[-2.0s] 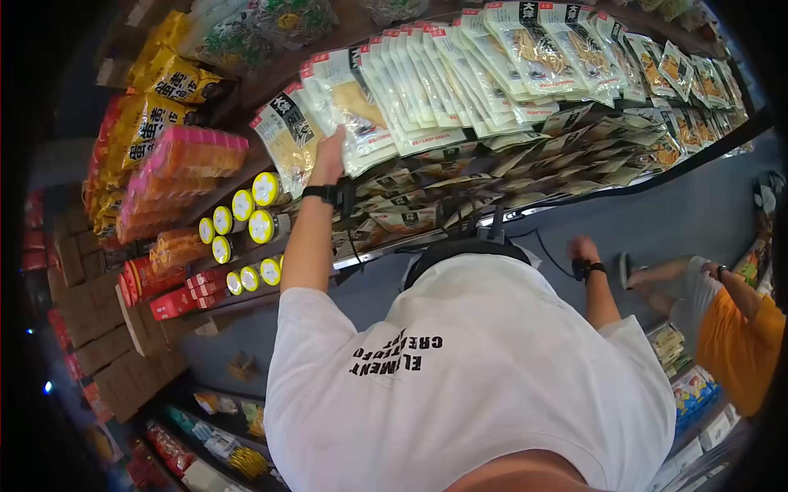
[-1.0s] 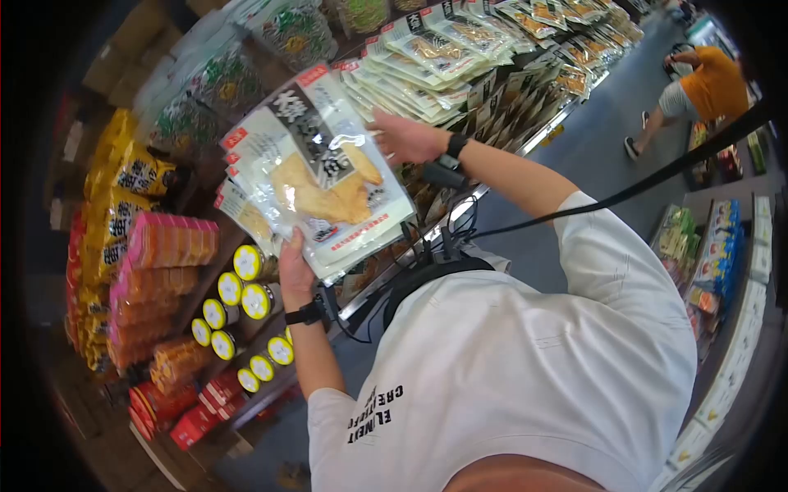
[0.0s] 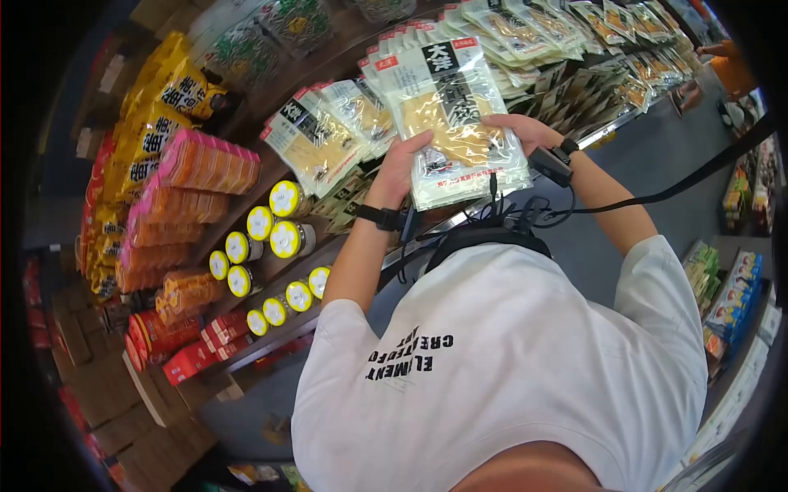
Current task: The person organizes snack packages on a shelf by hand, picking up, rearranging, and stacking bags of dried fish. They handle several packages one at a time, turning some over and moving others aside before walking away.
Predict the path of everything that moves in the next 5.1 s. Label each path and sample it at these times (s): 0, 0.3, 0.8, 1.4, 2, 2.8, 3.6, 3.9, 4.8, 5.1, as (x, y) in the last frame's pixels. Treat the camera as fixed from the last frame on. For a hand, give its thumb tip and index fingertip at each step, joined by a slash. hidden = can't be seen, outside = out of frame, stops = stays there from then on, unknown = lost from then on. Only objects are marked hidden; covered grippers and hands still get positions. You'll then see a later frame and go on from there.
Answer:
stack of white dried fish fillet bags: (456, 123) (446, 118) (519, 69) (608, 101) (578, 98) (427, 86) (580, 97) (638, 129) (591, 89) (510, 59)
white dried fish fillet bag: (363, 111) (363, 111) (367, 112) (377, 116) (378, 101) (359, 116) hidden hidden hidden hidden
white dried fish fillet bag: hidden hidden hidden hidden hidden hidden (364, 116) (362, 123) (360, 94) (386, 55)
left hand: (428, 131)/(433, 117) (423, 124)/(428, 115) (352, 118)/(346, 122) (362, 98)/(358, 105) (353, 87)/(355, 85) (347, 104)/(357, 91) (346, 102)/(339, 105) (338, 99)/(330, 95) (333, 67)/(327, 56) (347, 60)/(351, 40)
right hand: (485, 118)/(472, 129) (472, 115)/(465, 124) (547, 84)/(529, 83) (622, 126)/(612, 119) (598, 118)/(585, 113) (464, 83)/(458, 90) (606, 124)/(587, 117) (649, 161)/(636, 150) (614, 112)/(599, 105) (546, 67)/(524, 64)

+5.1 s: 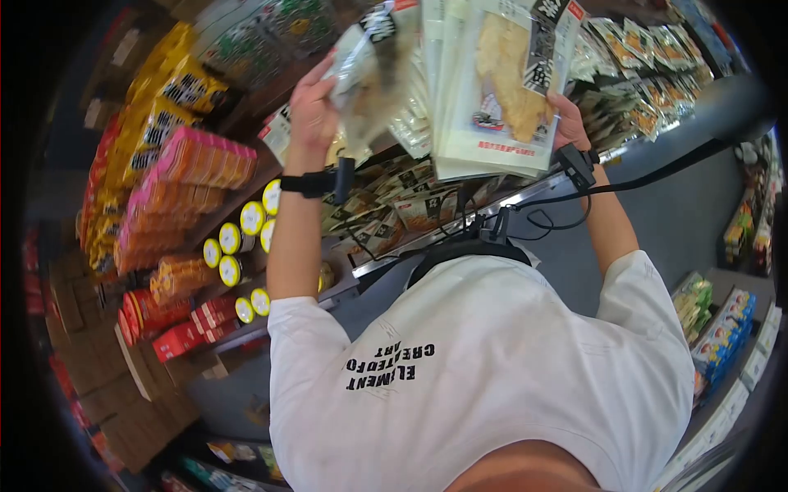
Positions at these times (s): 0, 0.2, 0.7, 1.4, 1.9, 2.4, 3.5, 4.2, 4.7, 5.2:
stack of white dried fish fillet bags: (507, 84) (455, 82) (461, 114) (422, 142) (407, 131) (373, 106) (368, 108) (374, 111) stops
left hand: (335, 78)/(341, 55) (363, 95)/(373, 71) (353, 91)/(374, 75) (383, 172)/(387, 156) (379, 154)/(368, 138) (352, 114)/(329, 99) (400, 135)/(398, 128) (439, 110)/(446, 114) (424, 112)/(433, 119) (461, 94)/(452, 88)
right hand: (545, 95)/(522, 90) (502, 93)/(481, 85) (497, 127)/(465, 135) (437, 153)/(432, 150) (413, 120)/(409, 117) (389, 76)/(387, 76) (532, 76)/(525, 79) (564, 80)/(553, 94) (528, 83)/(520, 100) (533, 85)/(524, 100)

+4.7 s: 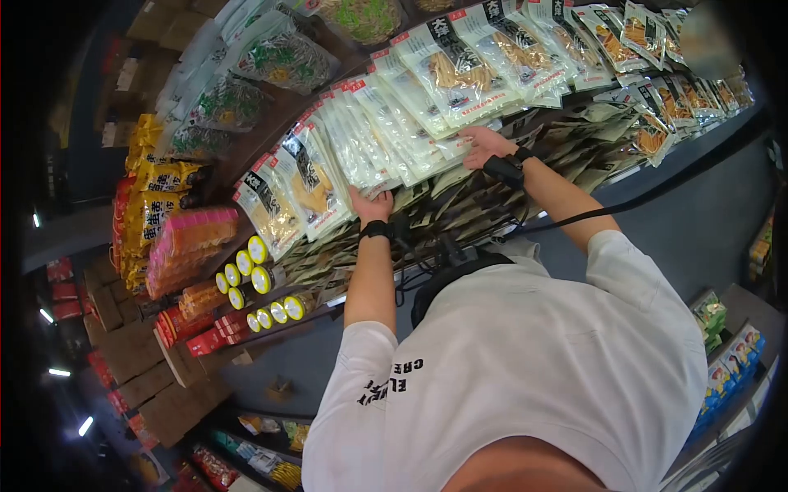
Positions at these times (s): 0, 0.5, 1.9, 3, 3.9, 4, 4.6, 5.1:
stack of white dried fish fillet bags: (310, 180) (310, 180) (283, 148) (302, 185) (298, 183) (298, 183) (292, 190) (292, 181)
left hand: (349, 182)/(366, 180) (386, 154)/(379, 147) (260, 183)/(264, 176) (308, 227)/(324, 218) (311, 242)/(333, 242) (310, 244)/(332, 242) (310, 220)/(323, 212) (321, 196)/(295, 183)
right hand: (459, 130)/(460, 144) (462, 135)/(463, 145) (445, 134)/(434, 149) (442, 146)/(437, 154) (437, 143)/(436, 129) (432, 148)/(435, 132) (394, 148)/(391, 151) (460, 132)/(457, 134)

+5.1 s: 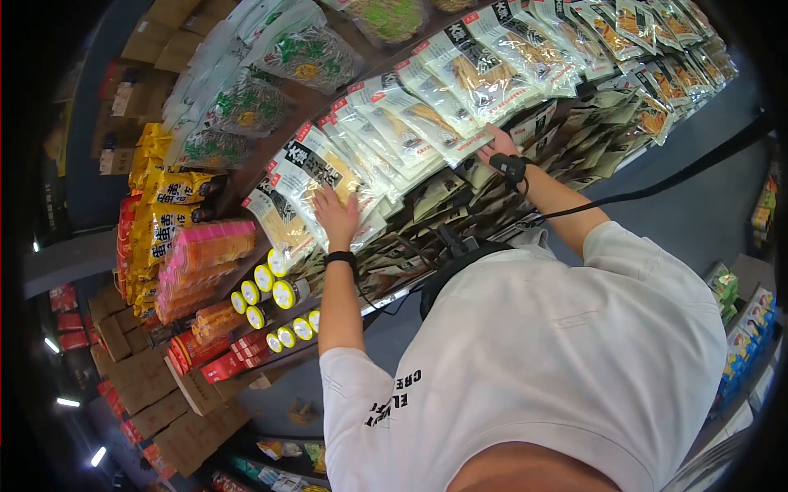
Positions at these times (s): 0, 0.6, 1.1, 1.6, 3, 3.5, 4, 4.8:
bunch of white dried squid strip bags: (428, 117) (423, 109) (417, 80) (417, 65) (465, 95) (449, 87) (443, 107) (358, 128)
left hand: (353, 196)/(324, 184) (350, 198)/(323, 181) (350, 197)/(323, 181) (349, 197)/(323, 181) (390, 148)/(394, 139) (399, 105)/(417, 103) (414, 120)/(425, 119) (354, 181)/(371, 168)
right hand: (486, 125)/(481, 128) (468, 102)/(454, 110) (480, 84)/(470, 84) (483, 74)/(472, 71) (507, 107)/(494, 118) (466, 111)/(462, 116) (480, 123)/(487, 136) (521, 87)/(499, 90)

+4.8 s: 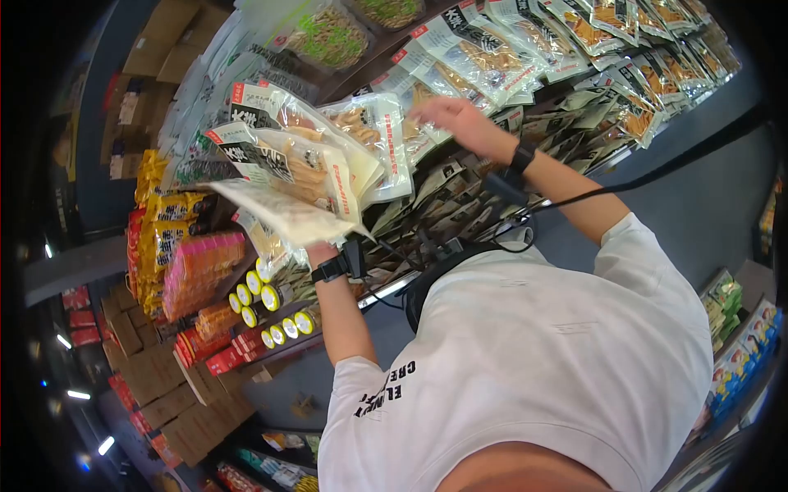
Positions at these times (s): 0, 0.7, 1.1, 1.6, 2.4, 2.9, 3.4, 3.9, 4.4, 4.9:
bunch of white dried squid strip bags: (295, 166) (387, 238) (445, 325) (518, 389) (647, 288) (624, 167) (491, 48) (476, 49) stops
left hand: (297, 211)/(309, 200) (344, 271)/(357, 262) (380, 343)/(392, 324) (480, 418)/(481, 379) (643, 283)/(641, 264) (620, 159)/(622, 156) (474, 52)/(454, 44) (457, 52)/(436, 57) (433, 88)/(438, 95) (433, 74)/(433, 76)
right hand: (424, 115)/(408, 120) (417, 193)/(393, 198) (490, 291)/(461, 295) (560, 380)/(548, 361) (689, 272)/(673, 243) (668, 139)/(642, 124) (516, 35)/(517, 16) (494, 23)/(496, 18) (496, 26)/(501, 20) (524, 46)/(534, 31)

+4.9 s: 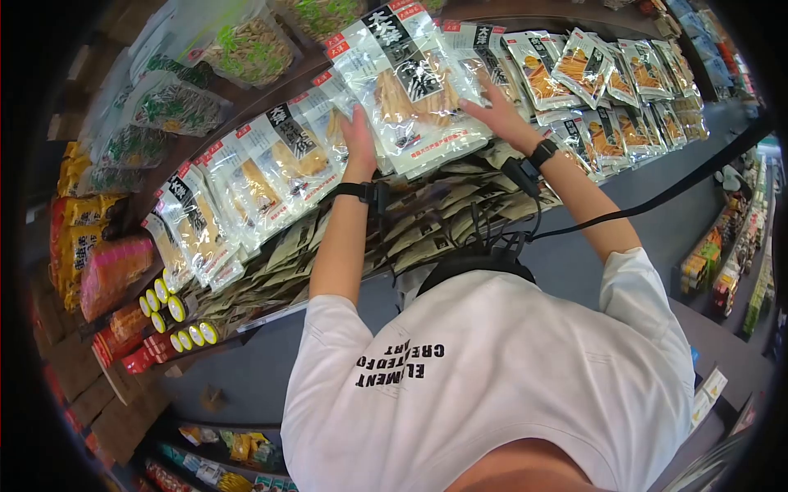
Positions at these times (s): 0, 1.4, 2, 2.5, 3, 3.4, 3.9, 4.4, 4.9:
bunch of white dried squid strip bags: (409, 89) (420, 87) stops
white bag of yellow dried fish strips: (330, 123) (330, 123) (337, 124) (274, 158) (429, 139) (590, 95) (513, 74) (524, 79) (524, 79)
small packet of orange snack strips: (584, 66) (584, 66) (584, 66) (584, 66) (584, 66) (584, 66) (584, 66) (589, 73) (568, 166)
left hand: (353, 107)/(356, 104) (331, 143)/(317, 145) (329, 142)/(327, 146) (246, 174)/(249, 159) (361, 158)/(376, 132) (386, 165)/(396, 159) (325, 319)/(328, 306) (305, 250)/(308, 239) (299, 200)/(302, 199)
right hand: (461, 103)/(481, 80) (469, 97)/(482, 92) (506, 118)/(510, 124) (540, 133)/(534, 138) (495, 167)/(474, 153) (586, 116)/(578, 113) (538, 83)/(537, 79) (558, 105)/(568, 91) (581, 175)/(590, 167)

